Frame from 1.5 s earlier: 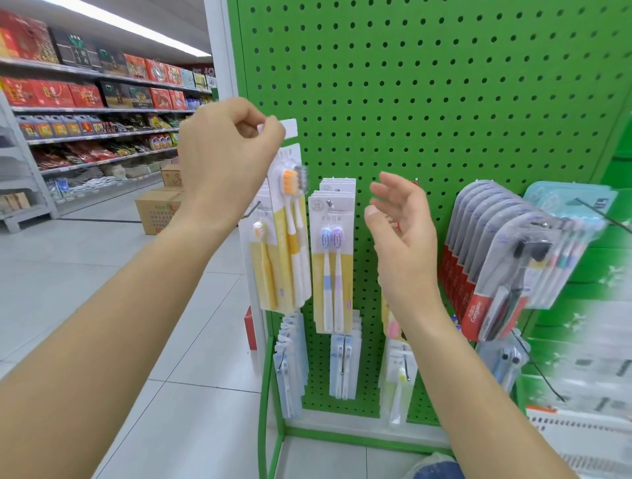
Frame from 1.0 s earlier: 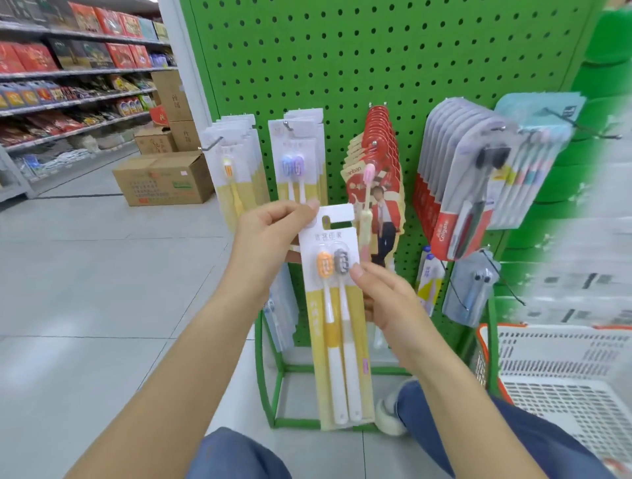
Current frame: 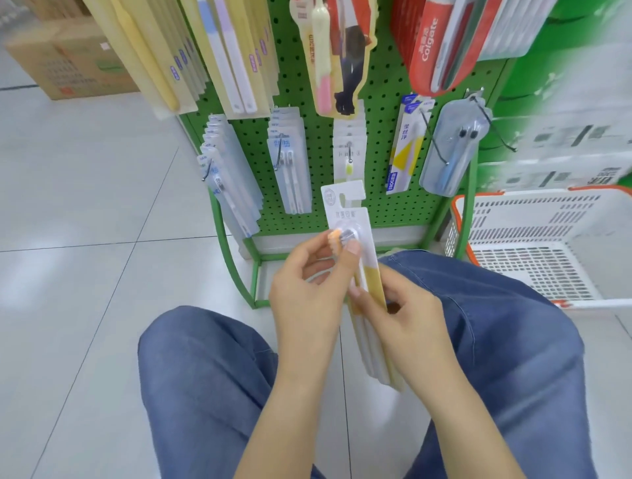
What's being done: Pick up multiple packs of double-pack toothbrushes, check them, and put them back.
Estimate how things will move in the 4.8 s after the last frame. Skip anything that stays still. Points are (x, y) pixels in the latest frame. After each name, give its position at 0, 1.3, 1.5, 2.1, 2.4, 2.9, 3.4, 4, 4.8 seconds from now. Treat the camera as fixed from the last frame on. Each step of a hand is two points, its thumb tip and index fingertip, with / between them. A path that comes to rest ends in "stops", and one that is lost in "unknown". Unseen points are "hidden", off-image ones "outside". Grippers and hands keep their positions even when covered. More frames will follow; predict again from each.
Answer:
orange and gray toothbrush double pack: (362, 286) (386, 268) (391, 269) (388, 270) (375, 275) (382, 274) (387, 274) (390, 282) (382, 299)
left hand: (353, 244)/(341, 231) (363, 304)/(366, 295) (367, 305)/(370, 287) (366, 320)/(360, 298) (354, 302)/(341, 277) (345, 321)/(354, 275) (358, 325)/(366, 304) (363, 331)/(372, 316) (356, 328)/(368, 322)
right hand: (351, 281)/(344, 282) (422, 252)/(402, 247) (427, 254)/(405, 247) (421, 251)/(405, 253) (396, 270)/(378, 269) (405, 266)/(388, 259) (402, 271)/(392, 261) (385, 270)/(381, 267) (393, 265)/(384, 267)

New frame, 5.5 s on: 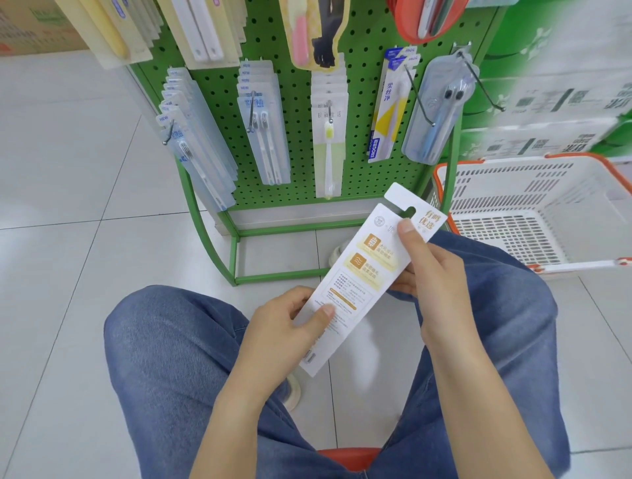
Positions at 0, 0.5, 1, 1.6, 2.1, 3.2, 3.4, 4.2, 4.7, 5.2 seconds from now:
orange and gray toothbrush double pack: (359, 277) (363, 265) (338, 270) (313, 200) outside outside outside hidden hidden hidden
left hand: (330, 301)/(334, 291) (331, 309)/(310, 256) (326, 310)/(340, 309) (244, 124)/(266, 119) outside outside outside outside outside outside
right hand: (401, 221)/(380, 247) (424, 220)/(402, 234) (367, 253)/(358, 250) (329, 187)/(315, 178) outside outside outside outside outside outside

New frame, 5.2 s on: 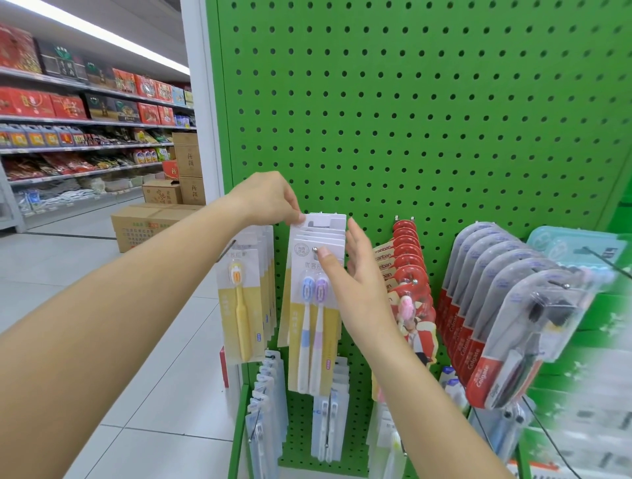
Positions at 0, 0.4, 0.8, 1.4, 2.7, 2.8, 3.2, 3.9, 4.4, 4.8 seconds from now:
orange and gray toothbrush double pack: (289, 286) (269, 281) (283, 375) outside outside outside outside outside outside outside
left hand: (307, 216)/(299, 221) (262, 186)/(258, 197) (287, 214)/(284, 236) outside outside outside outside outside outside outside
right hand: (318, 246)/(346, 212) (348, 252)/(387, 202) (333, 408)/(345, 350) outside outside outside outside outside outside outside

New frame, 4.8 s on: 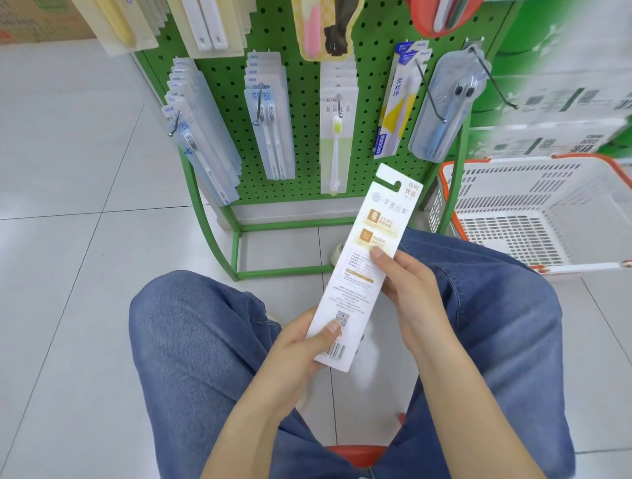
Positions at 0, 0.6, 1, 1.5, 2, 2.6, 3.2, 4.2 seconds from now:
orange and gray toothbrush double pack: (363, 269) (364, 280) (370, 282) (360, 258) (333, 212) (207, 26) outside outside
left hand: (341, 325)/(352, 307) (348, 329)/(358, 314) (348, 339)/(357, 318) (333, 289)/(315, 246) (343, 248)/(348, 221) outside unknown
right hand: (370, 253)/(360, 250) (372, 246)/(361, 247) (379, 237)/(366, 254) (365, 246)/(356, 245) (368, 181)/(364, 184) outside outside outside

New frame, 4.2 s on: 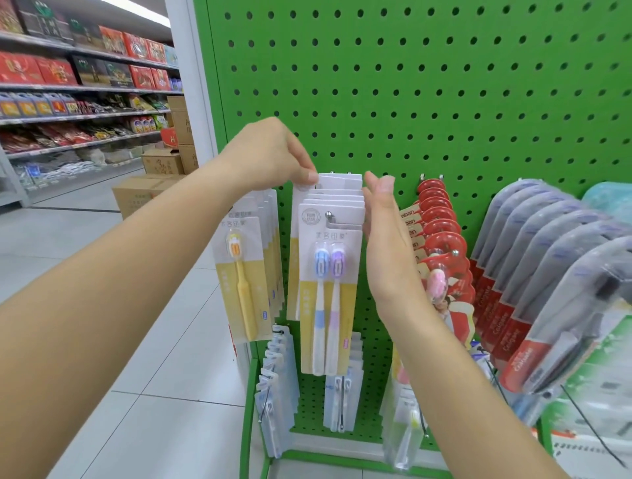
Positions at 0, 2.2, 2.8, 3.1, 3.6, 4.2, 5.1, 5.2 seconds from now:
blue and purple toothbrush double pack: hidden (271, 360) outside outside outside outside outside outside
left hand: (322, 175)/(319, 177) (238, 245)/(241, 244) (306, 455)/outside outside outside outside outside outside
right hand: (384, 175)/(355, 161) (443, 328)/(403, 293) outside outside outside outside outside outside

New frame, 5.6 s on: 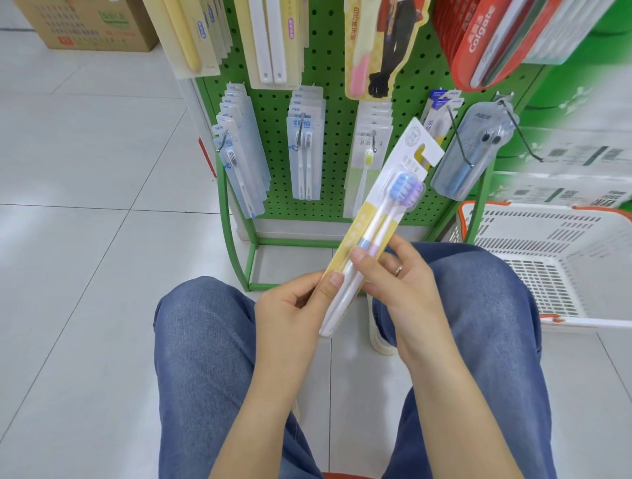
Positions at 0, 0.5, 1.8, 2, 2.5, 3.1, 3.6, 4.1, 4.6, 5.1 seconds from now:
blue and purple toothbrush double pack: (375, 231) (359, 246) (358, 257) (359, 259) (370, 250) (379, 276) (373, 268) (371, 240) (343, 160) (233, 3)
left hand: (341, 272)/(356, 270) (322, 266)/(345, 278) (318, 281)/(356, 291) (351, 319)/(355, 292) (352, 322)/(355, 289) (341, 340)/(352, 312) (339, 321)/(348, 297) (322, 311)/(336, 260) (296, 30)/(302, 6) outside
right hand: (351, 252)/(357, 233) (370, 254)/(358, 236) (370, 261)/(367, 252) (370, 259)/(364, 248) (358, 266)/(358, 250) (401, 236)/(391, 234) (416, 234)/(408, 228) (406, 217)/(393, 211) (368, 126)/(346, 145) outside

